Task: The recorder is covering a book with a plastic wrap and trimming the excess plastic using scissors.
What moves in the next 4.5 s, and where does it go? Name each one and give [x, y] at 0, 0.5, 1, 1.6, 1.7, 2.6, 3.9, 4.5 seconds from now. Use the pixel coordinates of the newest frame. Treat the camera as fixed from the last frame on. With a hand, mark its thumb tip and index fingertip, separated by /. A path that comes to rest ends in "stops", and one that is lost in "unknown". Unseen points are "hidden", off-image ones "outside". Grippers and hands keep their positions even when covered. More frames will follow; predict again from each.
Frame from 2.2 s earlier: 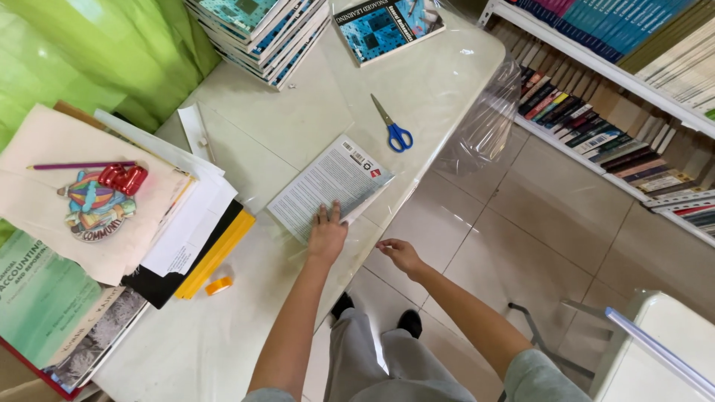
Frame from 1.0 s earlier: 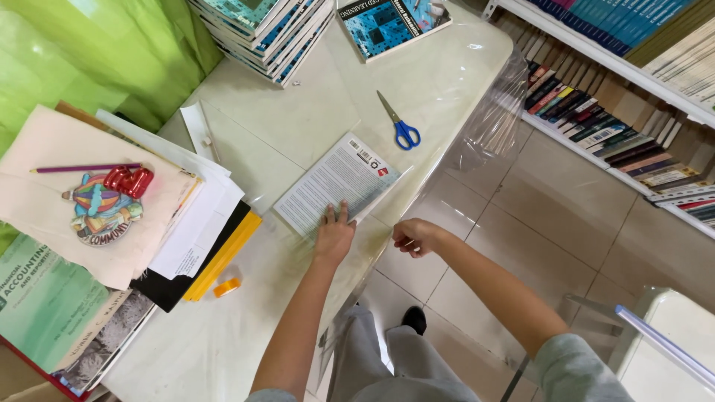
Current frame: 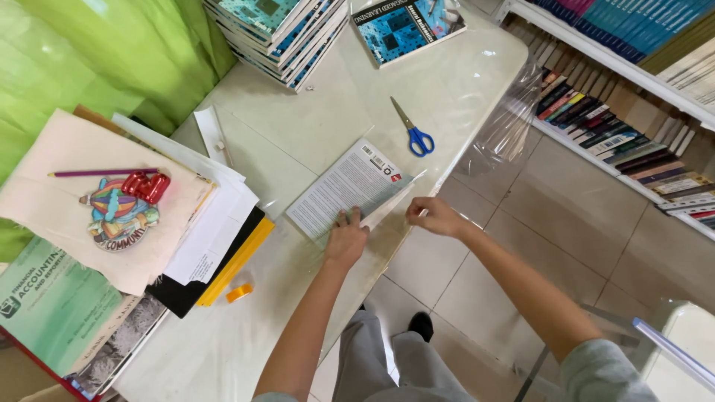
clear plastic cover sheet: [378, 210] [364, 206] [362, 202] [366, 199] [367, 198] [349, 184] [342, 178] [338, 188]
left hand: [358, 234]/[360, 231] [357, 236]/[359, 230] [355, 233]/[357, 227] [361, 228]/[353, 229] [361, 228]/[355, 228] [343, 213]/[339, 214] [339, 209]/[339, 206] [359, 237]/[359, 221]
right hand: [410, 220]/[412, 220] [384, 226]/[379, 219] [385, 227]/[376, 216] [418, 204]/[413, 198] [412, 208]/[405, 202] [378, 217]/[364, 205] [373, 200]/[362, 193] [365, 197]/[362, 194]

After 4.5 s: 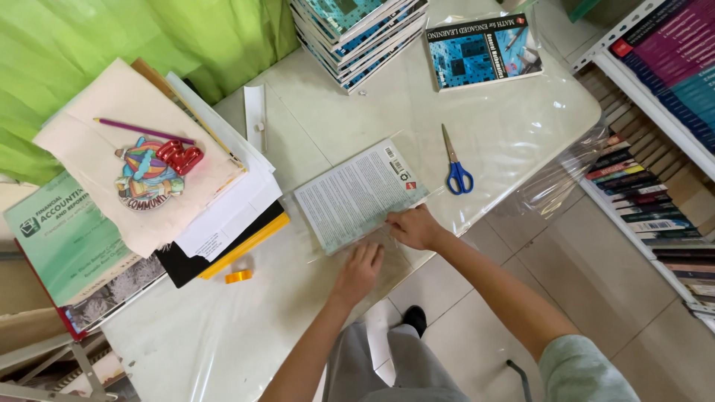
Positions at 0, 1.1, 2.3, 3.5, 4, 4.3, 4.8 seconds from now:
left hand: [376, 265]/[380, 249] [392, 242]/[361, 209] [372, 229]/[370, 226] stops
right hand: [393, 229]/[390, 225] [390, 228]/[392, 220] [392, 226]/[392, 221] [387, 220]/[389, 213] [384, 217]/[391, 207] stops

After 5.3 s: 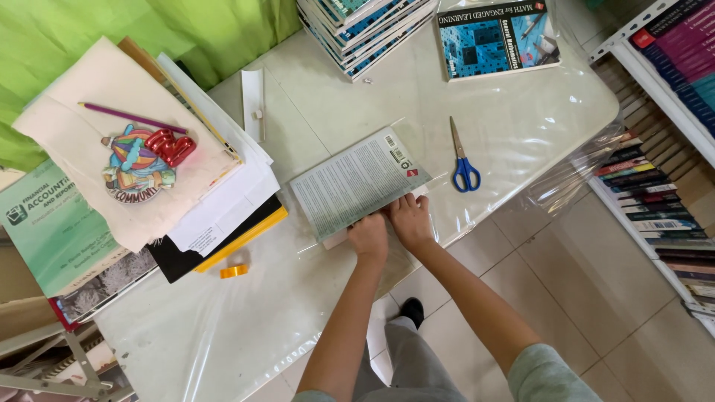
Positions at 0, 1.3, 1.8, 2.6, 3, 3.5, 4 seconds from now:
left hand: [373, 220]/[375, 223] [364, 231]/[371, 215] [364, 226]/[363, 213] [360, 237]/[366, 219] [354, 241]/[355, 224] [357, 237]/[355, 207] [354, 227]/[361, 204]
right hand: [390, 212]/[397, 201] [398, 216]/[380, 210] [398, 217]/[384, 209] [416, 222]/[390, 208] [416, 225]/[400, 210] [405, 214]/[401, 211] [384, 206]/[385, 205]

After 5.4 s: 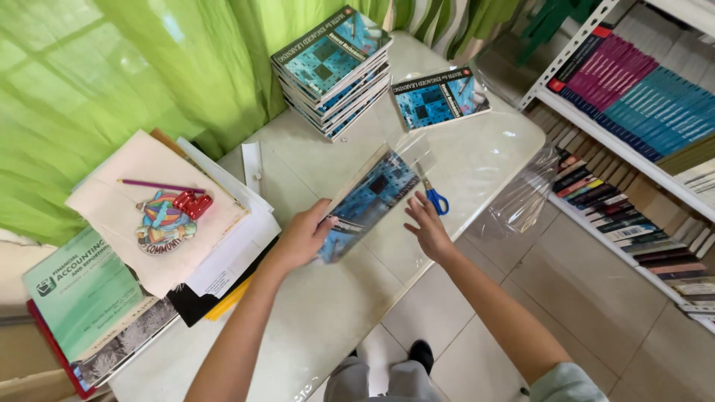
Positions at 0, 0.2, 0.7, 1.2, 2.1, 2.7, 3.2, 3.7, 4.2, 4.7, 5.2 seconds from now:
blue math textbook with grey back cover: [369, 203] [387, 222] [408, 248] [436, 209] [354, 196] [334, 191] [308, 204] [348, 193] [362, 203] [343, 176] [292, 151]
clear plastic cover sheet: [378, 194] [393, 210] [414, 236] [443, 204] [356, 192] [332, 185] [313, 211] [353, 199] [367, 208] [351, 182] [302, 158]
blue-handled scissors: [431, 193] [431, 193] [431, 193] [431, 193] [431, 193] [431, 193] [431, 193] [419, 184] [425, 186] [430, 180] [457, 208]
left hand: [332, 218]/[330, 206] [353, 233]/[359, 221] [371, 251]/[380, 234] [395, 211]/[389, 191] [360, 224]/[348, 207] [323, 211]/[321, 190] [323, 187]/[341, 182] [324, 201]/[334, 193] [356, 208]/[350, 200] [331, 197]/[316, 178] [283, 185]/[261, 160]
right hand: [416, 201]/[414, 195] [429, 216]/[417, 204] [473, 227]/[461, 204] [487, 207]/[481, 195] [435, 222]/[418, 213] [394, 192]/[383, 189] [356, 221]/[346, 224] [424, 198]/[431, 200] [431, 202]/[443, 200] [436, 189]/[438, 198] [474, 216]/[478, 226]

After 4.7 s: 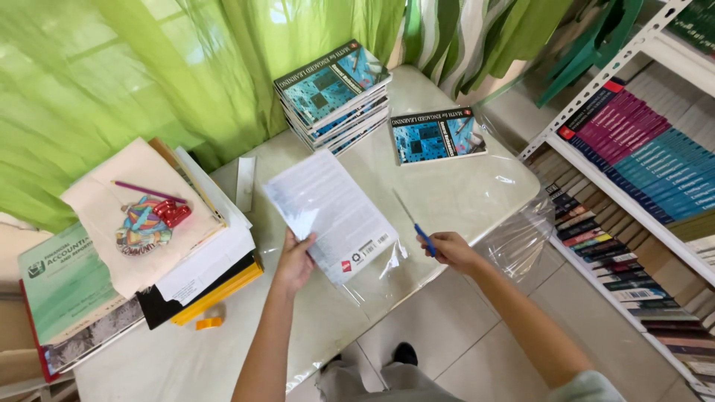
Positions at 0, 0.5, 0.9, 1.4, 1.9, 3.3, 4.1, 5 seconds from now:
blue math textbook with grey back cover: [330, 216] [277, 191] [281, 189] [291, 184] [289, 183] [292, 186] [296, 182] [299, 181]
clear plastic cover sheet: [336, 222] [285, 198] [288, 197] [298, 192] [296, 191] [300, 190] [303, 186] [306, 185]
blue-handled scissors: [418, 228] [435, 268] [424, 260] [421, 257] [421, 257] [390, 271] [389, 267] [392, 262]
left hand: [314, 236]/[303, 215] [262, 222]/[247, 196] [266, 221]/[250, 195] [274, 215]/[263, 189] [276, 214]/[265, 188] [303, 220]/[292, 196] [306, 214]/[297, 192] [307, 213]/[299, 191]
right hand: [421, 239]/[423, 248] [446, 276]/[452, 285] [433, 270]/[439, 282] [429, 270]/[435, 281] [429, 270]/[438, 284] [387, 283]/[388, 295] [388, 280]/[387, 293] [390, 270]/[387, 287]

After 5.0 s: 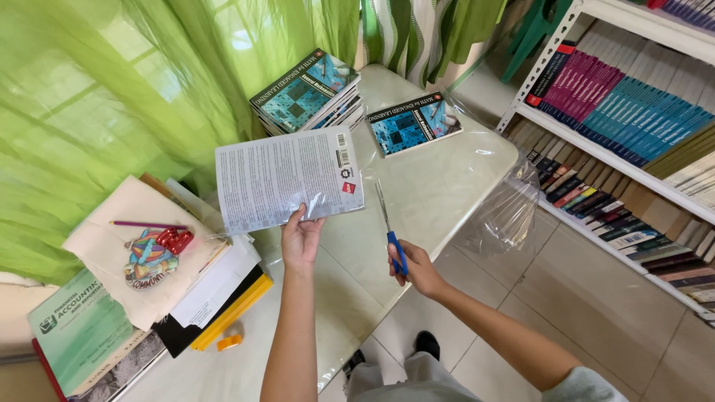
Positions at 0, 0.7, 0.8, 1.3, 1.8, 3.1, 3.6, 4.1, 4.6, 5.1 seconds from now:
blue-handled scissors: [391, 234] [387, 220] [386, 220] [388, 204] [385, 202] [379, 178] [373, 171] [369, 180] stops
left hand: [303, 208]/[291, 190] [303, 208]/[292, 189] [302, 208]/[292, 190] [306, 210]/[297, 191] [305, 210]/[298, 193] [307, 215]/[305, 198] [301, 214]/[298, 194] [294, 217]/[289, 196] stops
right hand: [391, 244]/[392, 262] [384, 233]/[393, 249] [383, 232]/[393, 249] [387, 212]/[390, 233] [381, 212]/[390, 230] [374, 187]/[382, 207] [368, 181]/[377, 200] [363, 191]/[374, 210] stops

